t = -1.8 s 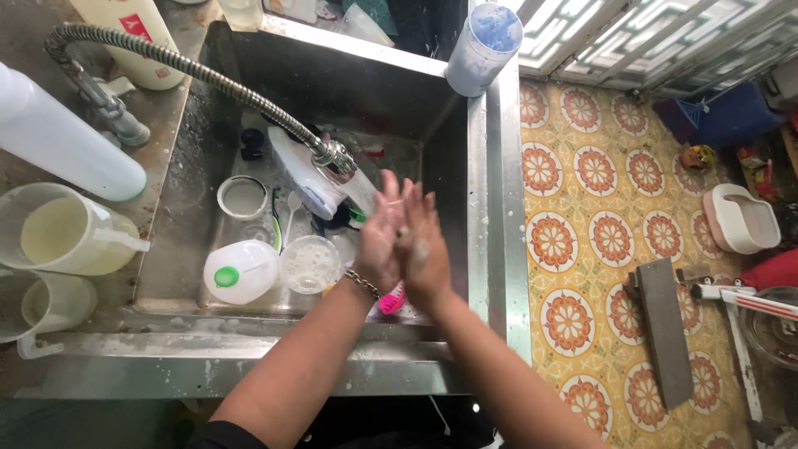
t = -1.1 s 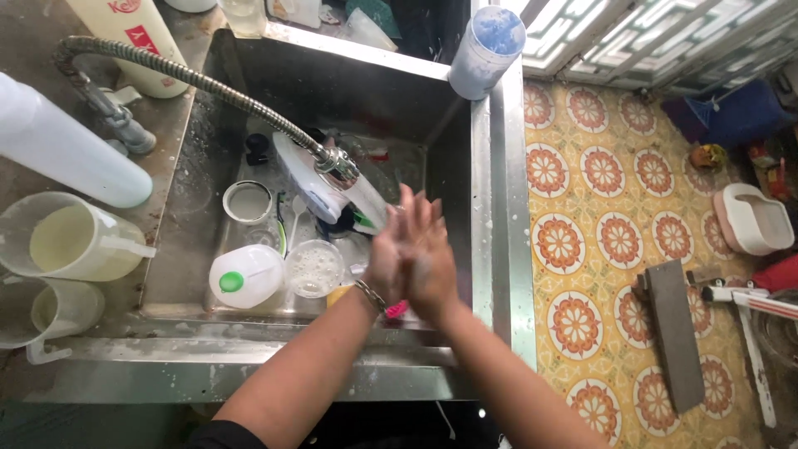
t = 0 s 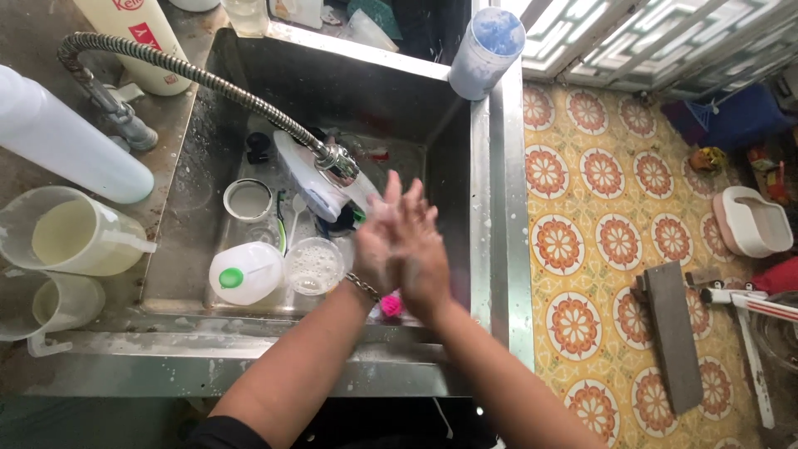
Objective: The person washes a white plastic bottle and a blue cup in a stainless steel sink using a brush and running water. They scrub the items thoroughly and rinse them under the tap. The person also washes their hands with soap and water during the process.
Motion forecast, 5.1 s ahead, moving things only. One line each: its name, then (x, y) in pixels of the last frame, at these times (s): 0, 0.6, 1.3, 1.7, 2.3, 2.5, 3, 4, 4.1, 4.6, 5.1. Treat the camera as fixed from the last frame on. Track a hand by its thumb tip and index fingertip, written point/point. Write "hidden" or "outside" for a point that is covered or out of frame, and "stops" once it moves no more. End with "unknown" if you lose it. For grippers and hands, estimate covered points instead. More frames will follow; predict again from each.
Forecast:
bundle of white shoelaces: hidden hidden hidden (411, 225) (404, 249) (398, 260) (397, 261) (390, 270) (408, 249) (404, 240) (448, 228)
left hand: (385, 205)/(405, 183) (409, 231)/(429, 214) (398, 205)/(432, 194) (387, 212)/(398, 186) (360, 252)/(372, 191) (386, 195)/(410, 178) (384, 206)/(412, 187) (380, 217)/(399, 182) (398, 236)/(406, 196) (372, 195)/(397, 180) (353, 187)/(349, 175)
right hand: (390, 252)/(387, 205) (409, 229)/(419, 180) (377, 222)/(394, 172) (396, 219)/(403, 175) (398, 215)/(409, 169) (379, 250)/(387, 203) (370, 250)/(379, 195) (379, 251)/(382, 213) (392, 237)/(399, 196) (403, 230)/(403, 186) (451, 207)/(444, 199)

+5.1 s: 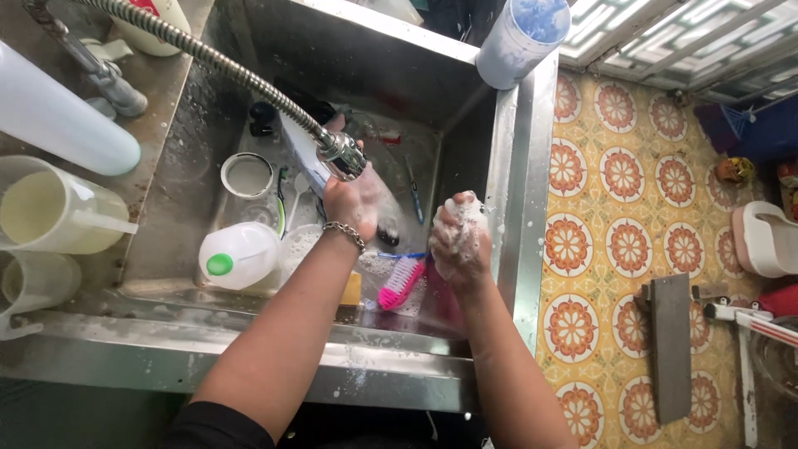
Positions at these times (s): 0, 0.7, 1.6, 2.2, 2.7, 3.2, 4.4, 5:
bundle of white shoelaces: (461, 229) (385, 211) (412, 207) (335, 221) (372, 222) hidden hidden hidden
left hand: (363, 174)/(361, 161) (304, 157)/(322, 173) (291, 116)/(324, 95) (303, 144)/(311, 152) (308, 148)/(315, 151) (387, 187)/(402, 184) (411, 203)/(431, 185) (399, 204)/(432, 192)
right hand: (467, 207)/(461, 198) (378, 170)/(361, 174) (423, 170)/(414, 182) (321, 200)/(328, 204) (378, 194)/(368, 191) (433, 196)/(412, 201) (424, 236)/(437, 178) (402, 240)/(416, 170)

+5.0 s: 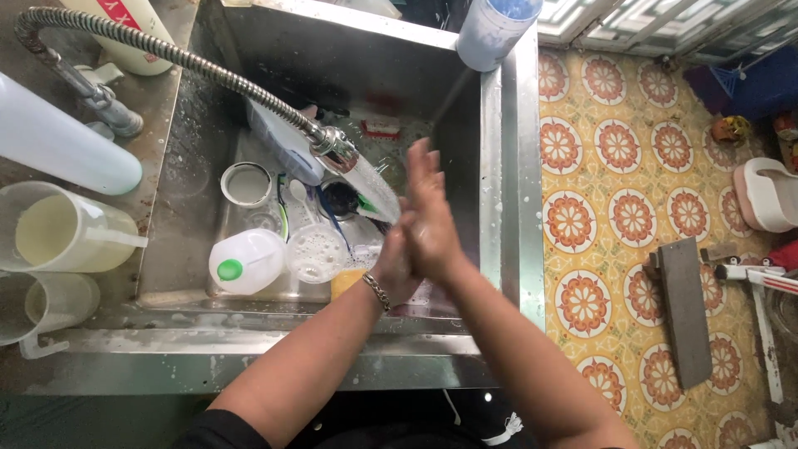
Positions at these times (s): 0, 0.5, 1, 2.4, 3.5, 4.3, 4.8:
bundle of white shoelaces: hidden hidden hidden (389, 183) (368, 196) (370, 188) (374, 188)
left hand: (388, 194)/(420, 179) (390, 182)/(423, 169) (377, 179)/(400, 162) (328, 153)/(347, 139) (287, 141)/(299, 145) (235, 135)/(245, 128) (312, 166)/(315, 160)
right hand: (393, 226)/(400, 157) (404, 215)/(405, 157) (387, 239)/(388, 180) (408, 151)/(378, 146) (381, 148)/(374, 192) (385, 159)/(354, 137) (386, 175)/(377, 146)

